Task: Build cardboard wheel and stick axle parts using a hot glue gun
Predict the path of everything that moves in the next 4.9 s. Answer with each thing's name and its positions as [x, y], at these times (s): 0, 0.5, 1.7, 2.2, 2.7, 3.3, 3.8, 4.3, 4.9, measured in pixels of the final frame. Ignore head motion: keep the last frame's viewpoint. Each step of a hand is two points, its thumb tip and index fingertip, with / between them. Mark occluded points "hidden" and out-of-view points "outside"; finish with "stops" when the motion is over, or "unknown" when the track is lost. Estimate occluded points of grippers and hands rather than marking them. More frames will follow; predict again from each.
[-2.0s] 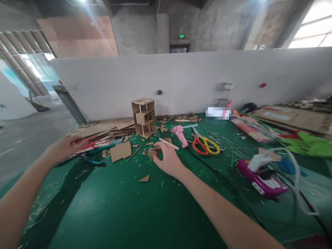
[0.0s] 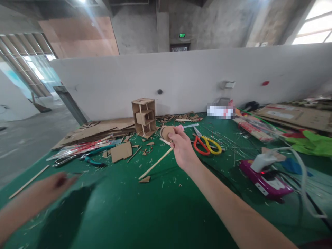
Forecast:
round cardboard wheel: [167, 133] [159, 140] [163, 139] [162, 140] [161, 141] [162, 142] stops
wooden chopstick: [156, 165] [156, 165] [137, 147] [144, 152] [143, 153] [145, 155] [146, 156] [147, 158] [148, 159]
right hand: [169, 134]/[168, 129] [160, 140]/[161, 134] [163, 140]/[166, 135] [161, 142]/[165, 137] [160, 144]/[162, 138] [163, 145]/[162, 141] stops

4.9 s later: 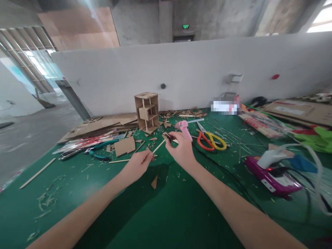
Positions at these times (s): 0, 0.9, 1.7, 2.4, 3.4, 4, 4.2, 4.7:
round cardboard wheel: [167, 138] [166, 139] [166, 139] [166, 139] [153, 142] [153, 141] [153, 141] [152, 145]
wooden chopstick: [152, 154] [152, 153] [152, 153] [151, 153] [138, 149] stops
left hand: [153, 153]/[152, 163] [143, 162]/[148, 160] [151, 156]/[149, 160] [151, 154]/[150, 162] [145, 149]/[149, 146] [144, 149]/[149, 143] [145, 148]/[150, 147] [147, 148]/[148, 156]
right hand: [169, 140]/[167, 136] [168, 143]/[166, 138] [169, 142]/[166, 137] [169, 142]/[166, 137] [157, 144]/[156, 143] [158, 143]/[152, 139] [158, 145]/[152, 139] [158, 147]/[151, 141]

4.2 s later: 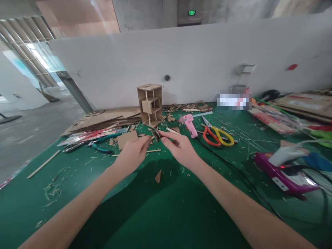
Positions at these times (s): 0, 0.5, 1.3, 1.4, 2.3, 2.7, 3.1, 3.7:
round cardboard wheel: [157, 135] [156, 139] [160, 140] [160, 141] [160, 138] [156, 142] [154, 145] [130, 132]
wooden chopstick: [143, 143] [141, 145] [144, 149] [144, 150] [141, 163] stops
left hand: [149, 142]/[153, 141] [151, 142]/[151, 150] [151, 147]/[155, 146] [152, 149]/[157, 145] [150, 145]/[153, 135] [156, 141]/[155, 140] [157, 150]/[156, 145] [133, 131]/[133, 129]
right hand: [163, 139]/[156, 133] [162, 141]/[155, 135] [159, 148]/[154, 132] [163, 146]/[155, 133] [162, 139]/[162, 129] [159, 144]/[156, 135] [157, 149]/[158, 140] [167, 148]/[166, 144]

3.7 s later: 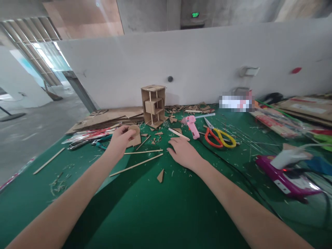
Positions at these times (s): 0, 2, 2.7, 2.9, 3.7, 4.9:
round cardboard wheel: [133, 131] [148, 135] [150, 135] stops
thin pointed rod: [143, 142] [153, 140] [156, 140] [156, 139] hidden [156, 139]
left hand: [137, 131]/[136, 129] [150, 139]/[150, 132] stops
right hand: [169, 148]/[168, 144] [155, 142]/[156, 145] [159, 142]/[157, 144] [159, 140]/[157, 145] unknown

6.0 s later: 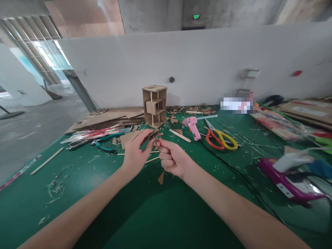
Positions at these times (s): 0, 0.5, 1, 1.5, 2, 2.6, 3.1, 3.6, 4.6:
round cardboard wheel: [154, 134] [156, 137] [158, 137] [157, 134] [155, 135] [156, 137] [155, 137] [154, 137] [154, 143]
left hand: [152, 139]/[155, 132] [155, 141]/[156, 138] [156, 140]/[156, 136] [152, 141]/[152, 131] [151, 142]/[153, 135] [152, 142]/[154, 136] [153, 142]/[155, 135] [149, 141]/[152, 134] [159, 157]/[157, 124]
right hand: [157, 138]/[160, 145] [162, 144]/[159, 146] [160, 138]/[160, 144] [162, 139]/[159, 143] [160, 140]/[155, 143] [157, 140]/[161, 150] [156, 140]/[162, 149] [156, 140]/[160, 150] [159, 143]/[164, 152]

